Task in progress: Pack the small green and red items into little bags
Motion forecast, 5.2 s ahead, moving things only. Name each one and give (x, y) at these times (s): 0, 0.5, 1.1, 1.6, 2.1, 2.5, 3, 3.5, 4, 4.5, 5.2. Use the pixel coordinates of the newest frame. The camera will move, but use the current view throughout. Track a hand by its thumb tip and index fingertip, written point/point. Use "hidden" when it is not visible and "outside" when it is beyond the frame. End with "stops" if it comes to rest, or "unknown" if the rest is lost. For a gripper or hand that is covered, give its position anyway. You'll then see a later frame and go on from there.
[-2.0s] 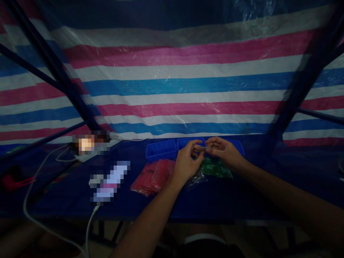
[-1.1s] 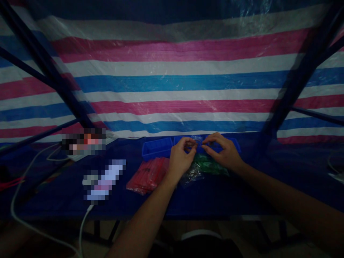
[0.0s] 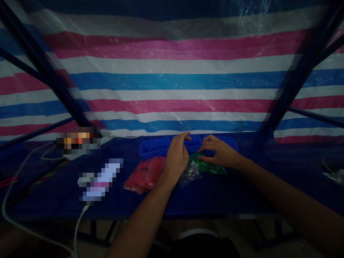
small green bag: hidden (197, 157) (200, 144) (199, 144) (196, 141) (199, 145) (201, 143) (205, 132) (187, 145) hidden hidden
small green bag: hidden hidden hidden hidden hidden hidden hidden hidden hidden (197, 148) (204, 142)
left hand: (183, 146)/(192, 133) (187, 149)/(195, 137) (200, 150)/(199, 139) (199, 149)/(199, 140) (196, 147)/(197, 134) (200, 151)/(194, 129) (199, 149)/(201, 142) (203, 153)/(200, 149) (203, 160)/(204, 158) (196, 144)/(197, 143) (196, 146)/(193, 138)
right hand: (201, 159)/(198, 155) (202, 157)/(196, 155) (205, 143)/(204, 140) (202, 147)/(203, 139) (208, 136)/(202, 135) (203, 146)/(202, 142) (205, 140)/(204, 142) (209, 135)/(211, 132) (201, 146)/(196, 144) (200, 149)/(196, 142) (202, 144)/(204, 140)

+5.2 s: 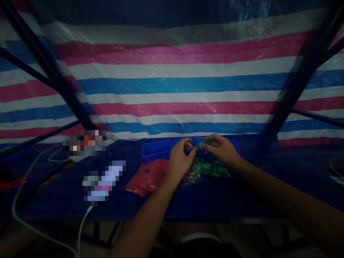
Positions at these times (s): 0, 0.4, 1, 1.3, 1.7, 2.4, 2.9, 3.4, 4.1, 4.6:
small green bag: (206, 144) (196, 145) (202, 141) (194, 143) (196, 142) (191, 148) (191, 148) hidden hidden hidden
small clear plastic bag: hidden hidden hidden hidden hidden hidden (195, 167) (200, 144) (199, 148) (198, 150)
left hand: (197, 148)/(194, 141) (199, 150)/(199, 145) (201, 150)/(200, 142) (194, 146)/(196, 141) (195, 145)/(193, 137) (185, 141)/(183, 134) (188, 142)/(188, 136) (201, 148)/(199, 143) (199, 150)/(201, 149) (198, 153)/(201, 152)
right hand: (203, 146)/(206, 142) (205, 143)/(204, 143) (204, 145)/(208, 143) (206, 142)/(203, 144) (207, 142)/(202, 143) (199, 159)/(194, 154) (197, 169)/(190, 166) (204, 145)/(205, 143) (202, 149)/(202, 143) (201, 151)/(201, 144)

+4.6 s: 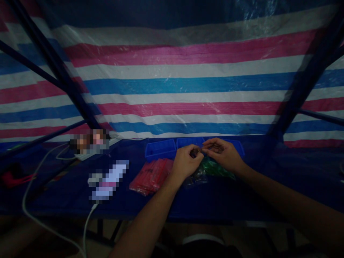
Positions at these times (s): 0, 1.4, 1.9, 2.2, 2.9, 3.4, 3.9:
left hand: (201, 153)/(204, 153) (203, 149)/(204, 148) (202, 148)/(204, 148) (203, 148)/(205, 147) (200, 152)/(202, 149) (205, 151)/(202, 143) (205, 151)/(202, 145)

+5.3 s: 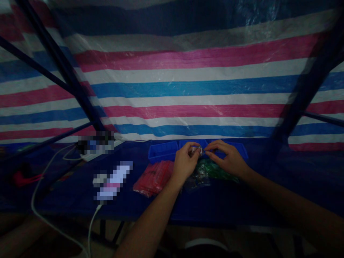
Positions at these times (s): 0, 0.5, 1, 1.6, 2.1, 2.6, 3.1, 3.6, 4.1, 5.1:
small clear plastic bag: (200, 151) (204, 150) (224, 136) hidden hidden hidden hidden hidden hidden hidden
small green bag: hidden hidden hidden (203, 164) (203, 152) (205, 148) (205, 148) (207, 148) (210, 146) (204, 148)
left hand: (201, 150)/(201, 146) (205, 155)/(201, 138) (217, 172)/(214, 161) (209, 163)/(211, 162) (200, 149)/(204, 148) (204, 152)/(203, 145) (204, 152)/(200, 141) (205, 153)/(201, 143) (205, 152)/(203, 141) (204, 153)/(205, 149)
right hand: (208, 154)/(205, 151) (210, 149)/(208, 145) (226, 135)/(223, 134) (212, 148)/(213, 151) (208, 157)/(205, 146) (208, 153)/(208, 147) (208, 154)/(208, 147) (208, 155)/(208, 148) (211, 149)/(211, 145) (208, 151)/(208, 144)

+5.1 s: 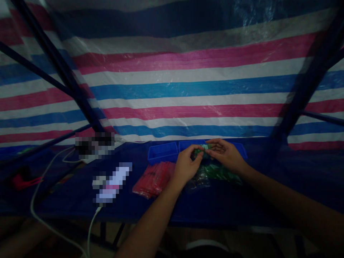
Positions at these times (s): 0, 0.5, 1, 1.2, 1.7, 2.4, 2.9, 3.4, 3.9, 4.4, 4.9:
small green bag: (203, 148) (203, 149) (203, 147) (205, 147) (201, 146) (202, 147) (213, 134) (194, 149) (194, 149) hidden hidden
small green bag: hidden hidden hidden hidden hidden hidden hidden hidden (208, 166) (204, 148) (209, 146)
left hand: (203, 153)/(205, 149) (204, 153)/(207, 148) (203, 151)/(201, 146) (199, 148)/(200, 142) (200, 151)/(200, 147) (201, 150)/(203, 146) (217, 172)/(215, 163) (212, 165)/(213, 166) (209, 165)/(216, 162) (204, 153)/(198, 140) (204, 152)/(201, 144)
right hand: (207, 152)/(207, 144) (212, 145)/(207, 145) (207, 152)/(207, 149) (209, 150)/(208, 147) (210, 151)/(207, 151) (212, 149)/(207, 150) (220, 138)/(216, 132) (211, 149)/(207, 146) (211, 148)/(209, 147) (208, 152)/(208, 147) (211, 147)/(215, 144)

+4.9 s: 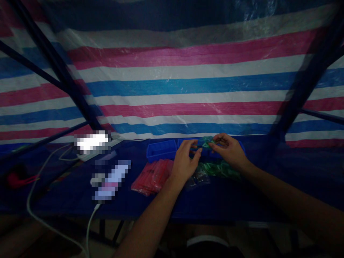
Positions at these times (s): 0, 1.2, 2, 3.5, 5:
small green bag: (207, 143) (199, 150) (199, 148) (199, 144) (195, 146)
left hand: (203, 150)/(200, 141) (207, 157)/(205, 143) (207, 155)/(205, 143) (199, 148)/(197, 140) (188, 142)/(190, 139)
right hand: (210, 144)/(214, 141) (205, 153)/(205, 149) (206, 150)/(205, 146) (208, 149)/(203, 148) (199, 169)/(192, 163)

